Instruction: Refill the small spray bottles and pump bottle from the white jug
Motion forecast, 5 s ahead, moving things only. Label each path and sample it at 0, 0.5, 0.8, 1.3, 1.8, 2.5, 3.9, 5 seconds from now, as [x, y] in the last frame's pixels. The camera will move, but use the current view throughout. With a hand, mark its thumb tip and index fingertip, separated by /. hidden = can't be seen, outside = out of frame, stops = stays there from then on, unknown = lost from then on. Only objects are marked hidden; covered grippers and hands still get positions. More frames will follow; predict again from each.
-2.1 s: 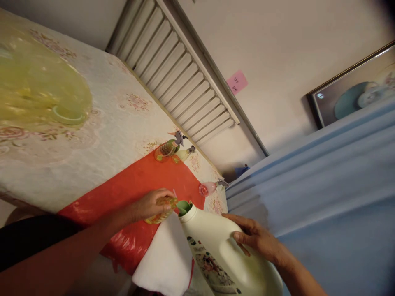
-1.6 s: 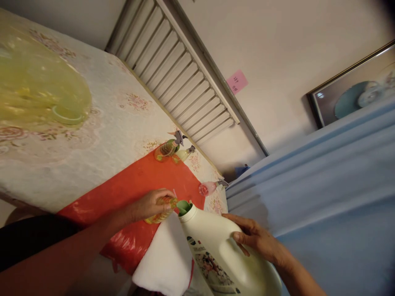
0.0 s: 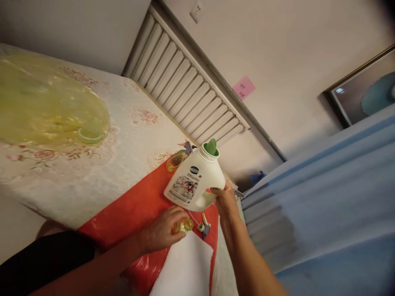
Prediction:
white jug with green spout: [196, 179] [172, 180] stops
round yellow spray bottle: [180, 227] [178, 223] [179, 223] [180, 226] [182, 227] [182, 229] [181, 230] [183, 239]
left hand: [183, 232]/[190, 223] [183, 228]/[189, 217] [186, 224]/[188, 215] [186, 222]/[184, 210] [187, 222]/[183, 210] [188, 223]/[182, 210] [186, 226]/[187, 214] [192, 229]/[191, 220]
right hand: [213, 188]/[214, 179] [188, 188]/[189, 179] [200, 213]/[202, 203] [204, 262]/[198, 258] [205, 264]/[199, 264] [205, 265]/[199, 266] [202, 266]/[196, 264] [202, 266]/[196, 264]

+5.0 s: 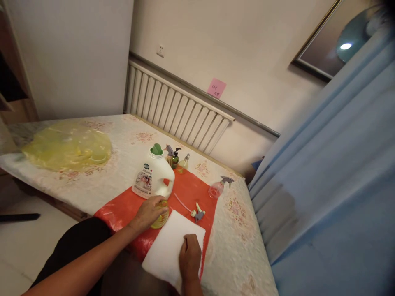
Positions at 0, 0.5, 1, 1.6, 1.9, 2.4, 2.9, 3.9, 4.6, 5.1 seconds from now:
grey and pale yellow spray head with tube: [198, 215] [198, 215] [197, 212] [200, 209] [205, 209] [211, 184] [179, 191] [162, 198] [166, 194] [166, 197]
right hand: [188, 241]/[183, 239] [201, 223]/[198, 225] [199, 209]/[202, 208] [203, 202]/[205, 201] [206, 200]/[206, 199] [210, 183]/[216, 176] [181, 193]/[179, 183] [168, 206]/[159, 203] [163, 202]/[163, 200] [164, 207]/[162, 203]

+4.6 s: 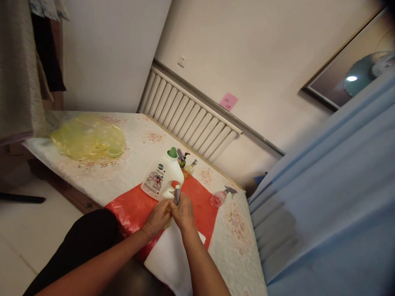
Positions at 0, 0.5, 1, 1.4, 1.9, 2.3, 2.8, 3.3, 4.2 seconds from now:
grey and pale yellow spray head with tube: [177, 196] [177, 198] [179, 200] [178, 199] [179, 200] [179, 200] [180, 201] [181, 201] [179, 205]
right hand: [174, 202]/[174, 201] [175, 207]/[173, 204] [172, 206]/[176, 205] [174, 206]/[173, 205] [173, 205]/[176, 208] [175, 207]/[174, 207] [174, 206]/[178, 209] [186, 206]/[183, 209] [186, 211]/[183, 204]

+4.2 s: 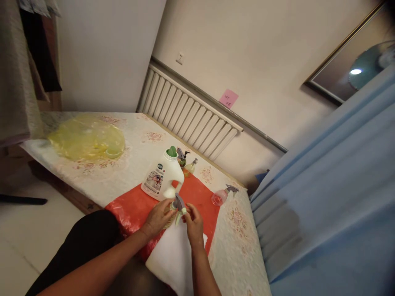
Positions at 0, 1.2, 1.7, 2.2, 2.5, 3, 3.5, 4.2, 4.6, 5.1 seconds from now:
right hand: [186, 211]/[184, 204] [174, 208]/[174, 205] [170, 206]/[175, 206] [174, 208]/[173, 205] [174, 208]/[174, 205] [174, 207]/[173, 205] [173, 208]/[172, 204] [173, 208]/[173, 205] [191, 224]/[192, 216] [207, 244]/[204, 238]

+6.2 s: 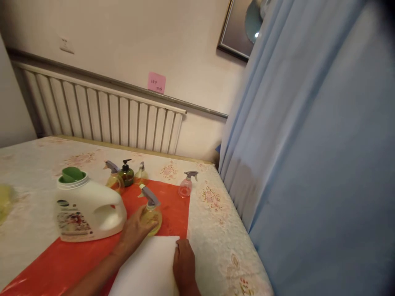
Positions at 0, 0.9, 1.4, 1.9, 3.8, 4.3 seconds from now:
round yellow spray bottle: [151, 220] [185, 194] [186, 194] [185, 198] [180, 199] [180, 199]
grey and pale yellow spray head with tube: [149, 196] [186, 179] [187, 179] [190, 182] [184, 183] [184, 183]
left hand: [154, 219]/[148, 206] [189, 194]/[184, 190] [190, 195]/[185, 191] [185, 202]/[180, 194] unknown

